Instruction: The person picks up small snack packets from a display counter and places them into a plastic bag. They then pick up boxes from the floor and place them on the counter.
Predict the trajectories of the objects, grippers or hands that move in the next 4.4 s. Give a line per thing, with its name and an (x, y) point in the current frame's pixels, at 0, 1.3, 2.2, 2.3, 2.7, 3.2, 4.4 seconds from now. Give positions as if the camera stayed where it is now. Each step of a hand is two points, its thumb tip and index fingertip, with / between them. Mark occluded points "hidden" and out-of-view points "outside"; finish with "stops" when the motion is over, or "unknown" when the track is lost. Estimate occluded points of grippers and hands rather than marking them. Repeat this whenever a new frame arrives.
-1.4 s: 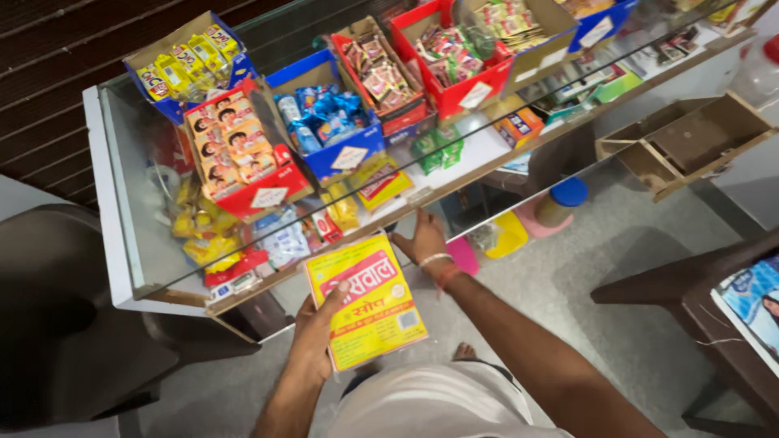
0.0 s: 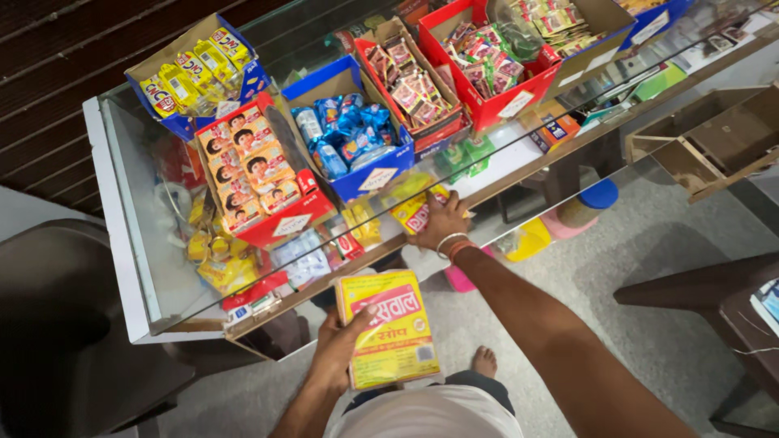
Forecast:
yellow soap packet with red label: (387, 328) (374, 337) (382, 327) (384, 328) (387, 331) (404, 308) (431, 315)
yellow soap packet with red label: (420, 208) (434, 226) (428, 234) (426, 232) (432, 227) (442, 231) (438, 272)
left hand: (372, 310)/(369, 303) (355, 319)/(352, 322) (362, 311)/(361, 308) (363, 312)/(362, 310) (370, 315)/(367, 313) (389, 297)/(385, 286) (388, 267)/(422, 257)
right hand: (411, 242)/(430, 193) (382, 206)/(379, 179) (416, 190)/(431, 190) (422, 188)/(437, 191) (452, 188)/(463, 200) (492, 216)/(470, 229) (459, 302)/(487, 272)

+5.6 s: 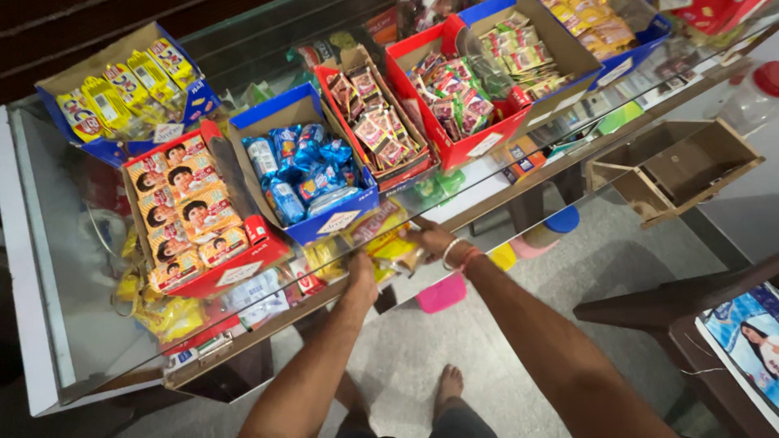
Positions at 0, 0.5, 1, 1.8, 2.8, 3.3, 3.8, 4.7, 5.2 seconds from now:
left hand: (360, 238)/(363, 236) (343, 214)/(344, 207) (380, 240)/(363, 228) (375, 248)/(365, 240) (376, 260)/(377, 256) (374, 297)/(370, 276) (358, 310)/(356, 286) (312, 317)/(306, 273) (308, 312)/(300, 270)
right hand: (402, 232)/(402, 222) (385, 212)/(385, 200) (404, 254)/(404, 229) (404, 237)/(412, 228) (385, 247)/(414, 220) (389, 249)/(382, 232) (372, 269)/(369, 248) (322, 314)/(328, 246) (322, 315)/(323, 247)

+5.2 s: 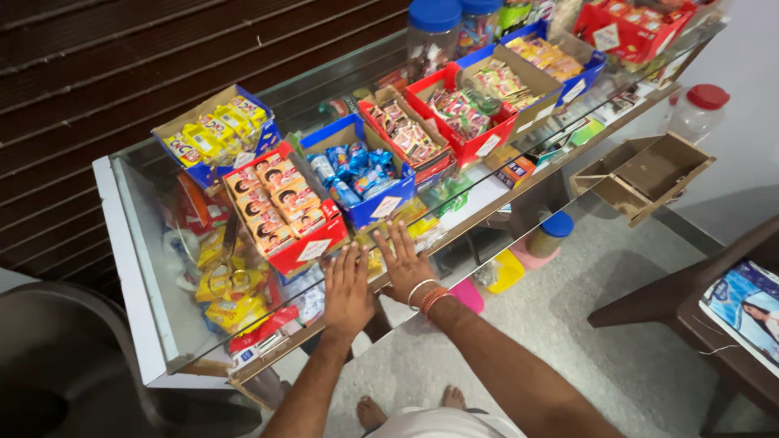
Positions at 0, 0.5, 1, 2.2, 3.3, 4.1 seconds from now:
left hand: (369, 286)/(363, 247) (373, 290)/(362, 250) (377, 298)/(357, 253) (394, 284)/(357, 254) (423, 147)/(404, 123) (420, 151)/(402, 121)
right hand: (379, 293)/(377, 231) (388, 295)/(379, 235) (395, 299)/(378, 242) (503, 289)/(506, 246) (426, 143)/(427, 108) (423, 142)/(419, 114)

